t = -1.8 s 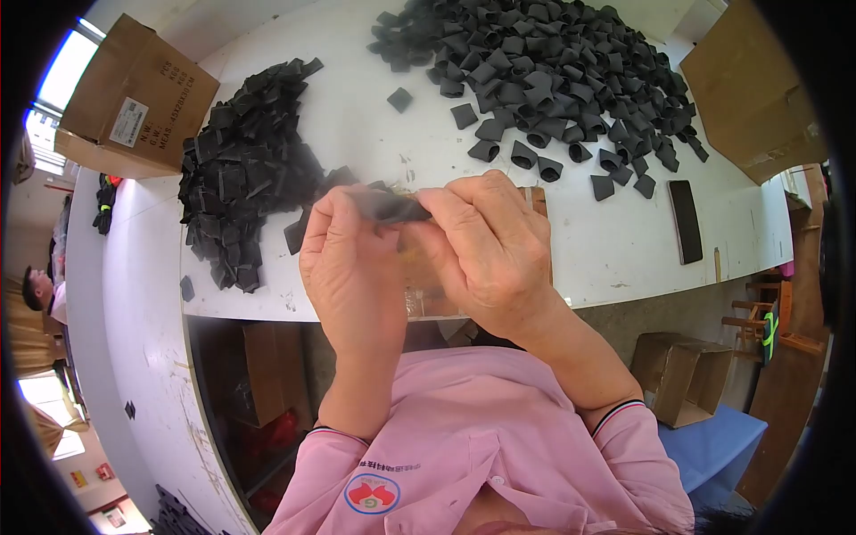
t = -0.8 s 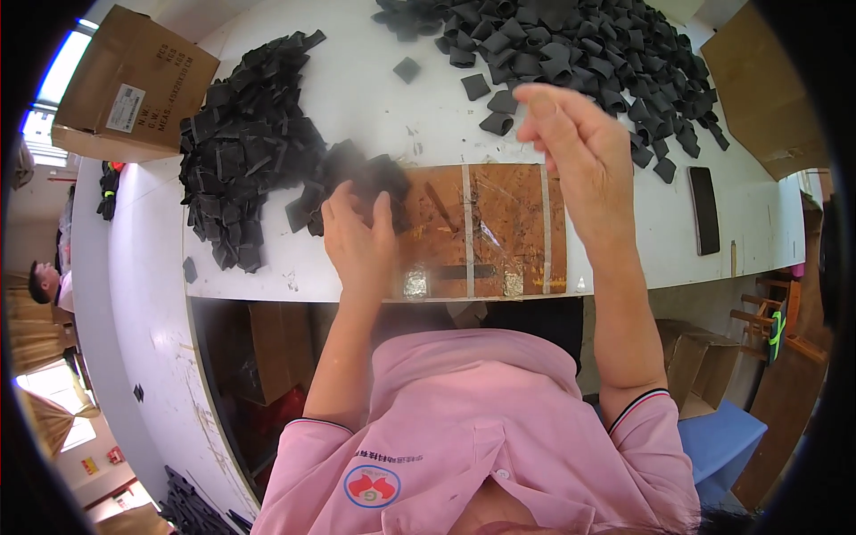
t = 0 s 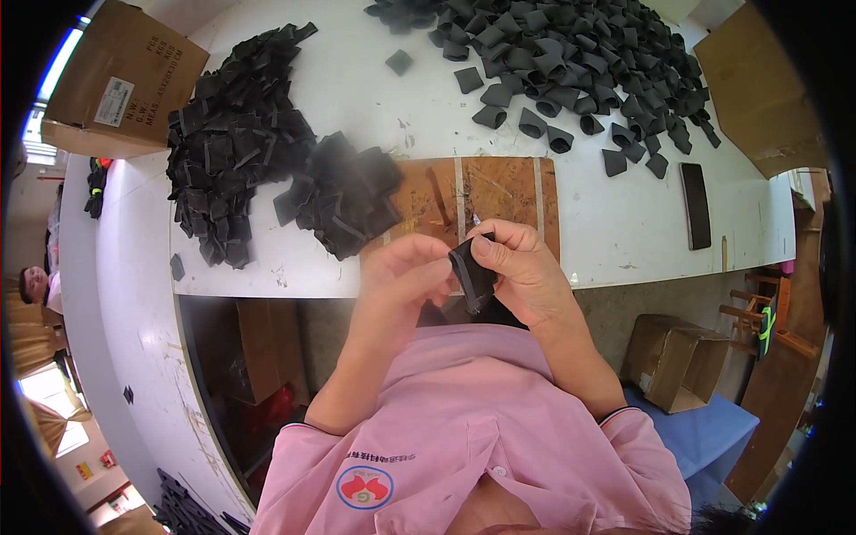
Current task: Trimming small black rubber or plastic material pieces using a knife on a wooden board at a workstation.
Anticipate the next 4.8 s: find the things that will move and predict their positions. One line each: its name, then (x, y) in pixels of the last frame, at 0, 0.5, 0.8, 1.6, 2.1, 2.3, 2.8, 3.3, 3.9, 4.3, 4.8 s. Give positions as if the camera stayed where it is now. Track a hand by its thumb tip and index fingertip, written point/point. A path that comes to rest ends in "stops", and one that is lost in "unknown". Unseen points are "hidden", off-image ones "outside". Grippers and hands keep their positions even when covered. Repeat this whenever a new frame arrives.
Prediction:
small black fabric sleeve: (472, 272) (443, 236) (449, 240) (440, 196) (399, 189) (408, 195) (419, 180) (410, 186) hidden hidden hidden
left hand: (440, 266)/(444, 251) (438, 244)/(433, 240) (438, 249)/(437, 228) (405, 178)/(390, 126) (354, 197)/(363, 179) (370, 201)/(374, 180) (401, 192)/(413, 205) (380, 199)/(382, 192) (422, 268)/(427, 253) (433, 263)/(431, 258) (421, 243)/(418, 227)
right hand: (476, 237)/(468, 249) (451, 249)/(458, 238) (465, 233)/(464, 236) (446, 181)/(461, 159) (431, 194)/(437, 176) (433, 204)/(445, 192) (438, 188)/(444, 180) (440, 169)/(450, 167) (448, 246)/(436, 256) (454, 253)/(449, 246) (454, 243)/(458, 234)

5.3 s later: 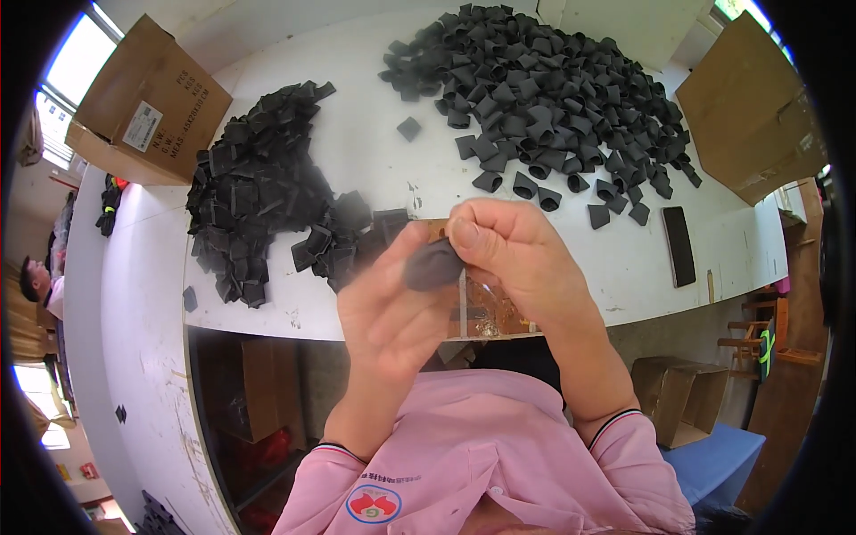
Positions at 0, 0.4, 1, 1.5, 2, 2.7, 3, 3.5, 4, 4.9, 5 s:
small black fabric sleeve: (433, 265) (433, 236) (438, 247) (421, 243) hidden hidden hidden hidden hidden hidden hidden
small black fabric sleeve: hidden hidden hidden hidden hidden (448, 307) (458, 297) (465, 290) (466, 284) (441, 248) (439, 247)
left hand: (398, 258)/(413, 234) (397, 231)/(412, 215) (403, 233)/(413, 228) (387, 249)/(393, 235) (418, 235)/(401, 218) (421, 286)/(423, 279) (442, 310)/(441, 302) (447, 302)/(449, 301) (449, 287)/(445, 275) (417, 232)/(409, 202) (426, 234)/(422, 208)
right hand: (453, 223)/(450, 259) (444, 204)/(451, 238) (438, 259)/(453, 227) (454, 256)/(468, 258) (520, 184)/(497, 198) (459, 291)/(453, 300) (467, 284)/(458, 293) (469, 292)/(480, 282) (478, 287)/(476, 282) (469, 223)/(473, 218) (465, 233)/(473, 219)

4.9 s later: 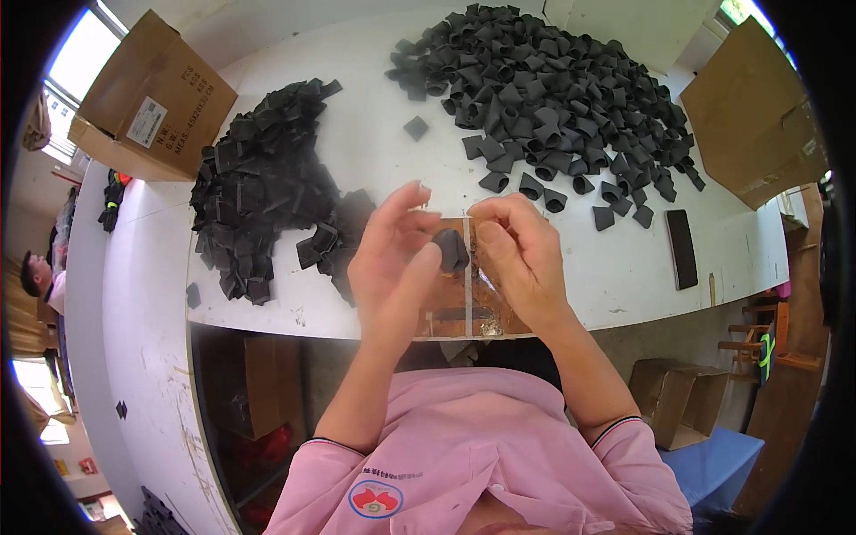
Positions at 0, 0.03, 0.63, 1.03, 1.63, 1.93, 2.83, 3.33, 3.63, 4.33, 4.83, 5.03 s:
small black fabric sleeve: (449, 250) (447, 249) (429, 249) (427, 243) (493, 143) hidden hidden hidden hidden hidden hidden hidden
small black fabric sleeve: hidden hidden hidden hidden hidden hidden (435, 276) (433, 269) (438, 278) (463, 299) (453, 245) (454, 250)
left hand: (426, 234)/(418, 204) (435, 236)/(430, 210) (386, 243)/(402, 240) (433, 246)/(436, 232) (419, 235)/(411, 212) (408, 242)/(406, 238) (421, 274)/(421, 272) (420, 287)/(422, 280) (429, 295)/(429, 289) (443, 296)/(443, 284) (415, 238)/(425, 220) (433, 231)/(423, 194)
right hand: (478, 226)/(481, 220) (474, 236)/(481, 222) (450, 255)/(464, 246) (451, 253)/(468, 249) (494, 193)/(500, 201) (474, 285)/(477, 283) (453, 294)/(457, 290) (425, 303)/(433, 280) (441, 303)/(446, 285) (480, 285)/(469, 297) (458, 221)/(457, 247) (475, 237)/(484, 214)

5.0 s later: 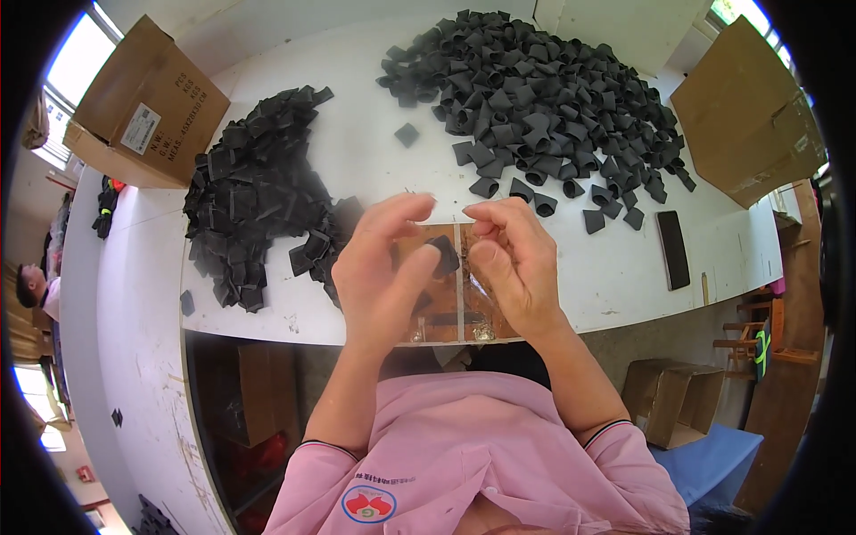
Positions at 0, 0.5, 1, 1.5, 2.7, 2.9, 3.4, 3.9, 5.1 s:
small black fabric sleeve: (441, 257) (415, 251) (425, 246) (450, 238) (429, 244) (450, 248) (430, 241) hidden hidden
small black fabric sleeve: hidden (420, 298) (420, 298) (420, 298) (420, 298) (420, 298) (420, 298) (431, 308) (458, 308)
left hand: (421, 238)/(410, 201) (373, 242)/(388, 238) (432, 253)/(430, 243) (420, 247)/(415, 220) (419, 247)/(429, 223) (431, 246)/(445, 225) (417, 247)/(420, 232) (417, 292)/(414, 287) (453, 311)/(449, 305)
right hand: (462, 243)/(471, 220) (443, 258)/(454, 248) (454, 263)/(462, 249) (445, 265)/(457, 250) (572, 429)/(570, 402) (452, 265)/(467, 231) (439, 251)/(457, 248) (457, 324)/(458, 296) (460, 314)/(467, 300)

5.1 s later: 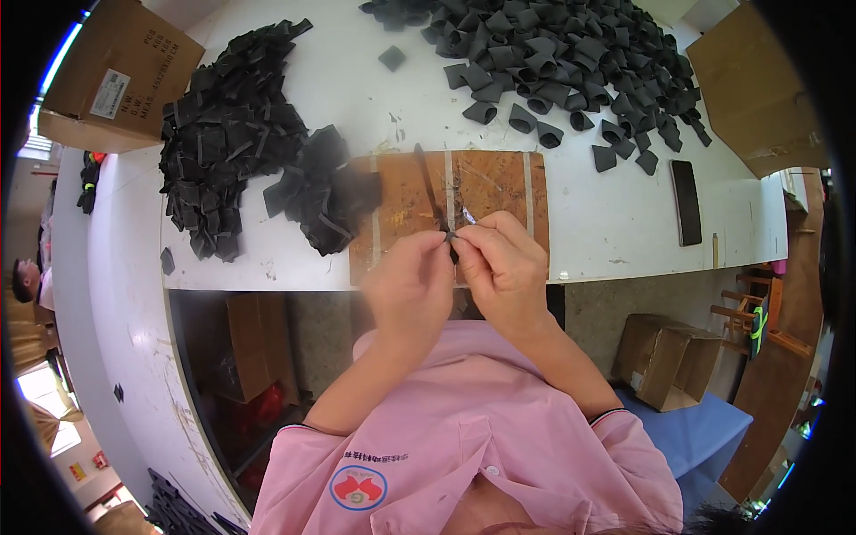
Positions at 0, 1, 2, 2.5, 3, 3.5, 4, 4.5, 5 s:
small black fabric sleeve: (451, 245) (426, 185) (397, 167) (418, 151) (420, 170) (461, 209) (467, 225) hidden hidden
left hand: (444, 249)/(440, 241) (391, 174)/(405, 150) (385, 173)/(385, 151) (409, 158)/(402, 154) (416, 176)/(402, 166) (438, 244)/(428, 228) (447, 253)/(443, 250) (367, 191)/(355, 184) (386, 201)/(381, 200)
right hand: (452, 252)/(462, 236) (432, 151)/(435, 187) (451, 185)/(451, 172) (427, 181)/(441, 161) (428, 181)/(439, 170) (474, 220)/(463, 244) (474, 252)/(482, 238) (595, 106)/(595, 100) (449, 251)/(450, 249)

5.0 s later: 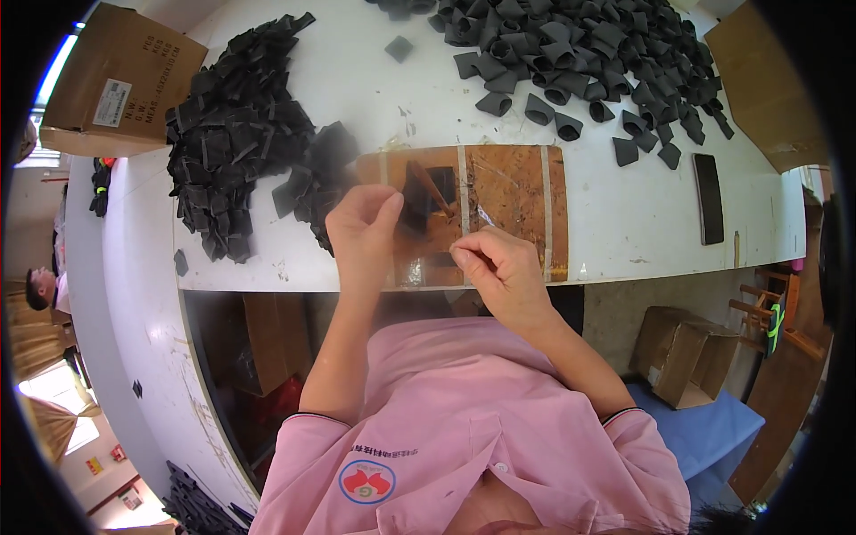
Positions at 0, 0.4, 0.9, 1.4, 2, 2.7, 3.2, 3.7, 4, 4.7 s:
small black fabric sleeve: (412, 207) (457, 260) (467, 254) (459, 260) (422, 191) (382, 168) (395, 168) hidden hidden hidden
small black fabric sleeve: (436, 186) (436, 186) (436, 186) (436, 186) hidden hidden hidden (435, 187) (412, 223) (467, 275)
left hand: (396, 201)/(391, 201) (414, 251)/(424, 247) (452, 269)/(449, 267) (447, 267)/(443, 245) (377, 177)/(398, 145) (329, 175)/(347, 166) (403, 176)/(408, 182) (416, 177)/(403, 168) (382, 217)/(377, 217) (442, 265)/(440, 262)
right hand: (462, 255)/(463, 251) (460, 244)/(443, 254) (467, 264)/(485, 243) (474, 247)/(473, 243) (433, 144)/(438, 185) (436, 184)/(442, 164) (452, 184)/(455, 178) (489, 211)/(481, 219) (443, 257)/(452, 247) (470, 252)/(477, 249)

